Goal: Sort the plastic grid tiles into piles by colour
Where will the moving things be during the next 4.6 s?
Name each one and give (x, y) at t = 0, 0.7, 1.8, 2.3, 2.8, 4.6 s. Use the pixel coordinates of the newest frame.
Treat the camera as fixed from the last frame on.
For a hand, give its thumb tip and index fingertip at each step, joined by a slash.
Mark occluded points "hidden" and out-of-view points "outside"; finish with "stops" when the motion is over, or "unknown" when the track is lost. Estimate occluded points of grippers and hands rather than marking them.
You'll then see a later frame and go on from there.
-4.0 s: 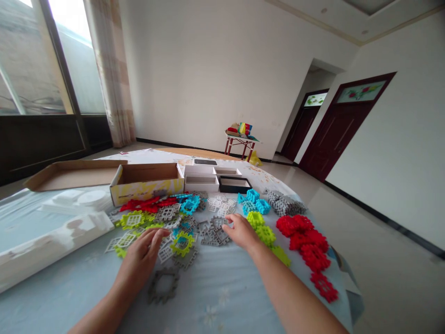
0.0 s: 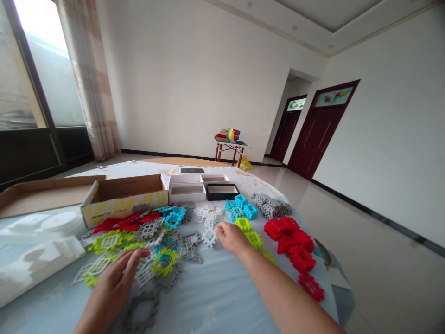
small grey lattice tile: (210, 237) (228, 218) (267, 197) hidden hidden hidden
grey toothed tile: (192, 241) (192, 241) (192, 241) (195, 244) (202, 248) (274, 198)
right hand: (218, 229)/(217, 233) (228, 228)/(229, 213) (265, 197)/(264, 192) (198, 247)/(190, 242) (213, 251)/(204, 249) (273, 197)/(272, 193)

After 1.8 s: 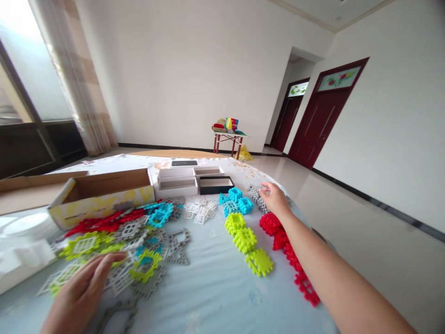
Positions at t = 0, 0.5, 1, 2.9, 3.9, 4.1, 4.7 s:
lime green open square tile: (145, 265) (145, 265) (145, 265) (145, 265) (159, 271) (177, 262) (185, 260)
grey toothed tile: (179, 239) (181, 244) (188, 250) (269, 191) hidden hidden hidden
right hand: (259, 191)/(259, 185) (184, 248)/(174, 243) (199, 253)/(188, 252) (267, 191)/(267, 185) (158, 286)/(160, 281) (181, 251)/(179, 263) (179, 276)/(181, 249)

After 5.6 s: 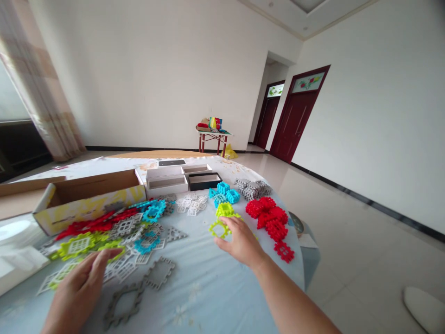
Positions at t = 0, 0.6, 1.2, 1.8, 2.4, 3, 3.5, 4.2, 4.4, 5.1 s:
lime green open square tile: (220, 229) (246, 238) (245, 243) stops
grey solid square tile: (160, 272) (160, 272) (160, 272) (171, 263) (172, 259) (208, 213) (261, 180) hidden hidden hidden
right hand: (217, 240)/(219, 220) (246, 244)/(250, 223) (200, 254)/(194, 238) (185, 249)/(180, 252) (171, 274)/(173, 248) (209, 223)/(211, 206) (260, 183)/(262, 178) (224, 193)/(222, 187) (196, 221)/(193, 214) (189, 244)/(183, 237)

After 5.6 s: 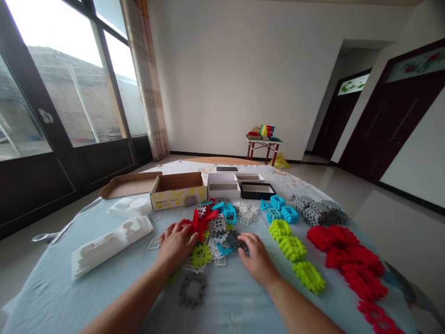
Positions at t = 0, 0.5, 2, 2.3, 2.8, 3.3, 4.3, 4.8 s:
small white window grid: (154, 244) (154, 244) (154, 244) (154, 244) (154, 244) (152, 244) (235, 196) hidden
bunch of mixed-colour tiles: (198, 237) (200, 245) stops
left hand: (196, 234)/(194, 227) (159, 225)/(162, 222) (225, 204)/(220, 204) (242, 192)/(234, 192) (168, 229)/(166, 227) (158, 244)/(156, 240) (239, 193)/(233, 198) (232, 211)/(229, 208)
right hand: (242, 249)/(237, 238) (243, 249)/(237, 239) (246, 268)/(237, 254) stops

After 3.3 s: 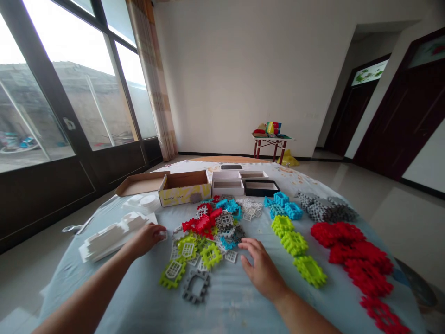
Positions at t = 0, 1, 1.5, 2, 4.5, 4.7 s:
blue open square tile: (232, 208) (232, 208) (232, 208) (215, 220) (211, 243) (211, 243)
small white window grid: (162, 236) (238, 192) hidden hidden hidden hidden
bunch of mixed-colour tiles: (203, 239) (203, 239) (207, 238) (198, 244) (194, 253) (193, 253)
left hand: (167, 235)/(166, 233) (242, 190)/(236, 194) (236, 207)/(233, 204) (223, 210)/(218, 211) (199, 199)/(196, 199) unknown

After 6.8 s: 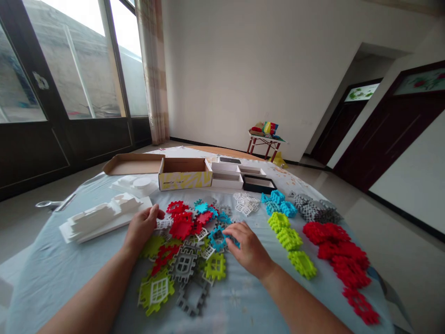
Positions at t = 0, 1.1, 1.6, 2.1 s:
blue open square tile: (218, 239) (240, 218) (289, 204) (287, 206)
right hand: (230, 240)/(222, 235) (249, 226)/(245, 217) (297, 206)/(295, 202) (299, 207)/(296, 202)

